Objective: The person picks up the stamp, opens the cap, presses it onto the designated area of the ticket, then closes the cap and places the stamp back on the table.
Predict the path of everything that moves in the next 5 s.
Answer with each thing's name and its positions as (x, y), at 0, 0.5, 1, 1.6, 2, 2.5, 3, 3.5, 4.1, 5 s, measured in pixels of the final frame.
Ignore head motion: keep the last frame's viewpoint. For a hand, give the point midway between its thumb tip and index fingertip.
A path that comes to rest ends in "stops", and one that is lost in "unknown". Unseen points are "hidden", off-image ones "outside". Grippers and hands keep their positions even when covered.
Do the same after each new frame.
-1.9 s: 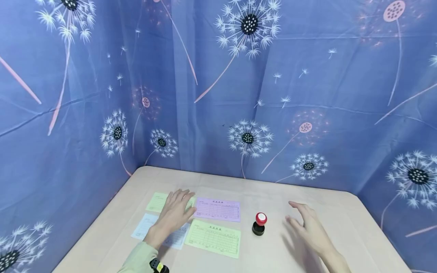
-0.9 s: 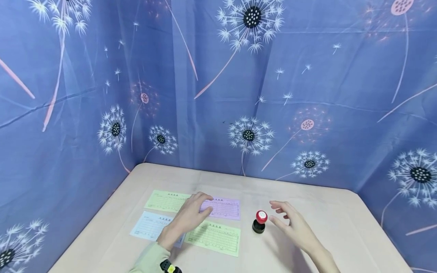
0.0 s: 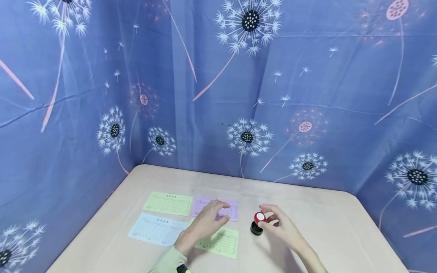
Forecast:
red-handled stamp with black base: (258, 222) (259, 223) (260, 220) (259, 216) (257, 212) (256, 212) (254, 212) stops
round black stamp cap: (256, 231) (256, 231) (255, 228) (252, 222) (249, 218) (248, 217) (244, 216) (244, 214) (242, 212) (242, 210)
left hand: (232, 212) (237, 217) (239, 216) (242, 216) (246, 217) (250, 217) (250, 216) (250, 215) (249, 213) (249, 211)
right hand: (262, 215) (260, 219) (263, 215) (265, 210) (264, 208) stops

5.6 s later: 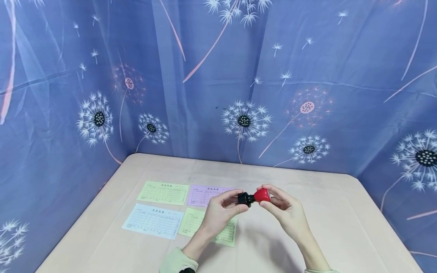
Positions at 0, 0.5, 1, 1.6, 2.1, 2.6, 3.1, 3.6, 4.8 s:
red-handled stamp with black base: (254, 198) (254, 197) (253, 198) (255, 200) (280, 193) (277, 195) stops
round black stamp cap: (240, 199) (239, 199) (239, 199) (241, 201) (244, 209) (254, 226) stops
left hand: (248, 199) (247, 199) (247, 199) (248, 201) (252, 211) (260, 228) (263, 229) (259, 228) (195, 193)
right hand: (264, 195) (264, 195) (262, 195) (264, 197) (287, 190) (282, 191) (280, 191) (284, 187) (285, 186)

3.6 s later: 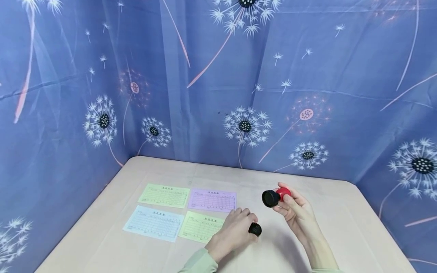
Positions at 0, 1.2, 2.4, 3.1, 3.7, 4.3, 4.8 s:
red-handled stamp with black base: (277, 196) (276, 198) (270, 190) (253, 186) (248, 186) (242, 187) (237, 189)
left hand: (259, 231) (196, 196) stops
right hand: (284, 190) (285, 189) (277, 184) (261, 179) (255, 179) (248, 179) (241, 181)

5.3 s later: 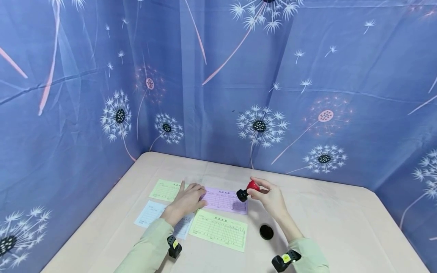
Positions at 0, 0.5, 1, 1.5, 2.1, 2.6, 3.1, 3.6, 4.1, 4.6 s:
red-handled stamp with black base: (247, 191) (245, 191) (242, 193) (241, 196) (241, 196) stops
right hand: (252, 184) (248, 185) (244, 187) (241, 190) (240, 192) stops

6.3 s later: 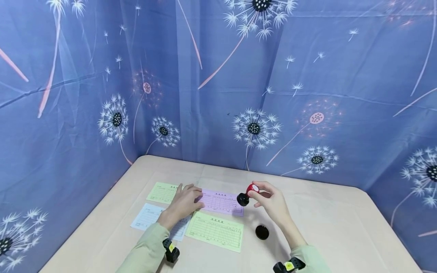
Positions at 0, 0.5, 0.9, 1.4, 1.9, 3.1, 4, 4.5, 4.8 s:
red-handled stamp with black base: (248, 194) (250, 194) (249, 198) (247, 202) (244, 206) (239, 216) (236, 219) (234, 222) (233, 223)
left hand: (205, 199) (206, 199) (205, 208) (202, 218) (202, 222) stops
right hand: (252, 188) (255, 189) (254, 191) (252, 195) (249, 200) (242, 209) (237, 214) (235, 217) (234, 218)

